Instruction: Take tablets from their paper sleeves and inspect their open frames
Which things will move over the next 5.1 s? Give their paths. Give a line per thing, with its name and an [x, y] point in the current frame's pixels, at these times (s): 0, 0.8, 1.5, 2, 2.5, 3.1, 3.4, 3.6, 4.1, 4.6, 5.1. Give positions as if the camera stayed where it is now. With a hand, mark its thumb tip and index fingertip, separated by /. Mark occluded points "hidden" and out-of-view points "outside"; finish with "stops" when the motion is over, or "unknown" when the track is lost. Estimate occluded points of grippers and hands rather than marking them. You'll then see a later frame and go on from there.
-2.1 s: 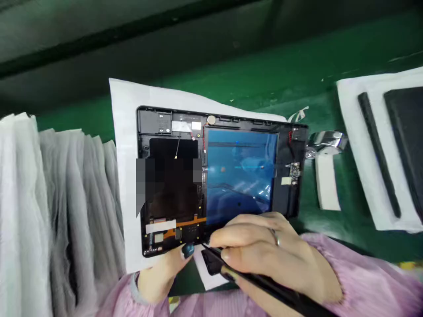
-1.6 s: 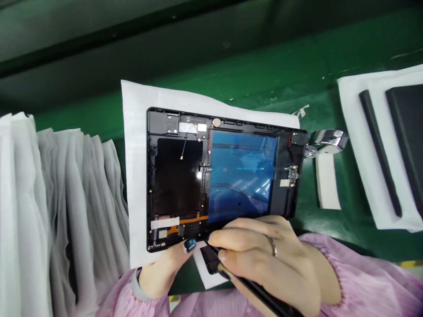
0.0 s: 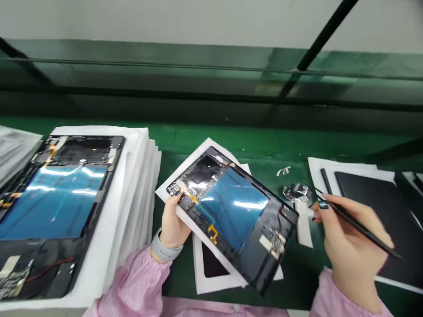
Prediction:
black open-frame tablet with blue film: [231, 214] [225, 261] [248, 244] [246, 244] [237, 222] [231, 227] [233, 225] [238, 225] [243, 229] [239, 224] [240, 226]
white paper sleeve: [215, 210] [231, 253] [263, 237] [263, 234] [253, 217] [239, 224] [239, 228] [243, 231] [257, 239] [243, 231] [243, 231]
black tweezers: [357, 224] [293, 218] hidden hidden [278, 198] stops
left hand: [182, 190]/[189, 184] [188, 193]/[197, 199] [193, 195]/[203, 195] [189, 199]/[191, 200] [175, 190]/[191, 187] [189, 196]/[206, 193] [187, 193]/[204, 188] [191, 197]/[204, 201] [196, 194]/[212, 176] [196, 192]/[208, 196] [197, 198]/[212, 200]
right hand: [276, 226]/[265, 215] [275, 221]/[246, 214] [285, 239]/[265, 215] [304, 256]/[271, 221] [270, 211]/[258, 199] [261, 206]/[265, 193] [263, 212]/[263, 212] [268, 214]/[265, 212] [276, 215]/[274, 217] [263, 209]/[273, 224] [263, 209]/[267, 219]

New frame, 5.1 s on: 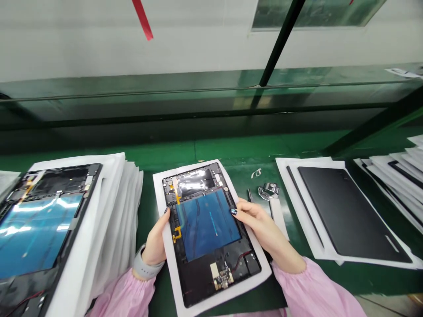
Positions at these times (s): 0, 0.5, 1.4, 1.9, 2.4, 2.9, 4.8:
white paper sleeve: [209, 233] [215, 240] [216, 235] [214, 240] stops
black open-frame tablet with blue film: [344, 212] [344, 212] [344, 212] [344, 212] [344, 212] [344, 212] [194, 212]
white paper sleeve: [342, 212] [342, 212] [342, 212] [342, 212] [342, 212] [342, 212] [201, 201]
left hand: [173, 211]/[187, 210] [179, 207]/[193, 213] [180, 210]/[172, 225] [172, 208]/[172, 208] [182, 214]/[178, 217] [180, 215]/[184, 227] [145, 203]/[168, 197]
right hand: [231, 211]/[237, 220] [232, 203]/[228, 200] [231, 204]/[226, 199] [268, 193]/[269, 183] [270, 195]/[267, 185] [411, 250]/[406, 254] [233, 230]/[227, 204]

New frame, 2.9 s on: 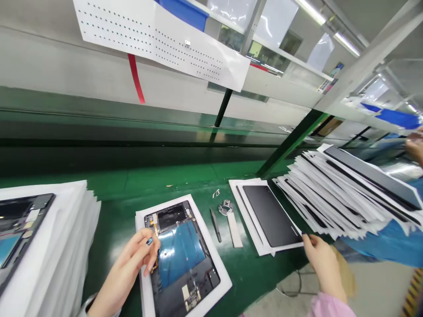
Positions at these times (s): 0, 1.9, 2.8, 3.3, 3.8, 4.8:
black open-frame tablet with blue film: [270, 215] [161, 239] [180, 246] [176, 243] [171, 237] [176, 249]
white paper sleeve: [268, 215] [169, 226] [181, 245] [179, 250] [176, 251] [163, 254]
left hand: [152, 235]/[154, 249] [108, 233]/[137, 222] [137, 232]/[155, 228] [146, 237]/[150, 239] [140, 239]/[157, 233] [147, 242]/[159, 232]
right hand: [301, 232]/[301, 236] [199, 232]/[194, 216] [201, 221]/[198, 224] [197, 220]/[195, 230] [216, 215]/[203, 222] [191, 235]/[184, 227]

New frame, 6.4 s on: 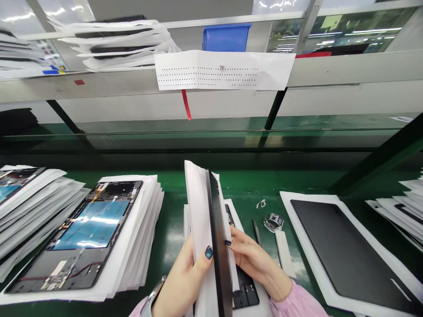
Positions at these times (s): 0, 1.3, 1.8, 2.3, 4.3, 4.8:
black open-frame tablet with blue film: [220, 243] [218, 242] [210, 254] [205, 244] [199, 240] [186, 231]
white paper sleeve: [202, 233] [219, 227] [217, 240] [216, 243] [210, 240] [204, 243]
left hand: [212, 244]/[220, 234] [195, 239]/[194, 237] [198, 241]/[202, 242] [186, 240]/[186, 225] unknown
right hand: [227, 245]/[217, 228] [238, 240]/[238, 225] [241, 244]/[235, 232] [254, 250]/[236, 235] [238, 233]/[231, 238] [242, 222]/[239, 215]

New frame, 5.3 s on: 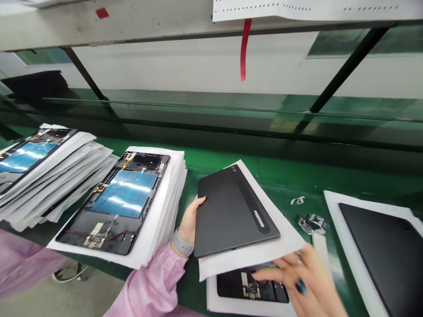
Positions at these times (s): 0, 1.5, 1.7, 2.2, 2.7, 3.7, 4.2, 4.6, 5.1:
black open-frame tablet with blue film: [231, 213] [262, 214] [233, 214] [234, 215] [234, 215] [239, 221] [239, 225] [243, 227] [244, 227]
white paper sleeve: [245, 225] [229, 228] [233, 224] [231, 218] [231, 219] [238, 226] [242, 229] [246, 231] [247, 231]
left hand: [206, 198]/[216, 199] [206, 197]/[222, 199] [208, 196]/[226, 199] [212, 207]/[216, 209] [213, 208]/[217, 209] [207, 203]/[223, 202] [211, 204]/[226, 204] [210, 204]/[226, 203] [214, 204]/[229, 209]

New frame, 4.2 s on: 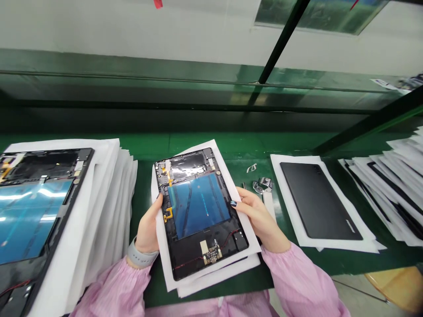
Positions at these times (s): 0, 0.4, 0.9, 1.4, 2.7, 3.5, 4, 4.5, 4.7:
black open-frame tablet with blue film: [198, 210] [202, 210] [202, 211] [209, 216] [220, 222] [222, 226] [220, 228] stops
white paper sleeve: [202, 213] [205, 214] [205, 215] [213, 215] [219, 214] [221, 219] [219, 220] stops
left hand: [167, 196]/[184, 192] [167, 196]/[185, 190] [169, 196]/[186, 197] [171, 196]/[189, 198] [174, 213]/[185, 209] [169, 220]/[177, 214] [169, 222]/[181, 213] [168, 217]/[178, 213] [169, 218]/[179, 217]
right hand: [230, 203]/[222, 189] [231, 203]/[223, 191] [233, 204]/[223, 190] [233, 204]/[225, 190] [246, 212]/[239, 193] [257, 222]/[240, 195] [253, 216]/[239, 196] [249, 209]/[232, 192] [247, 209]/[233, 192]

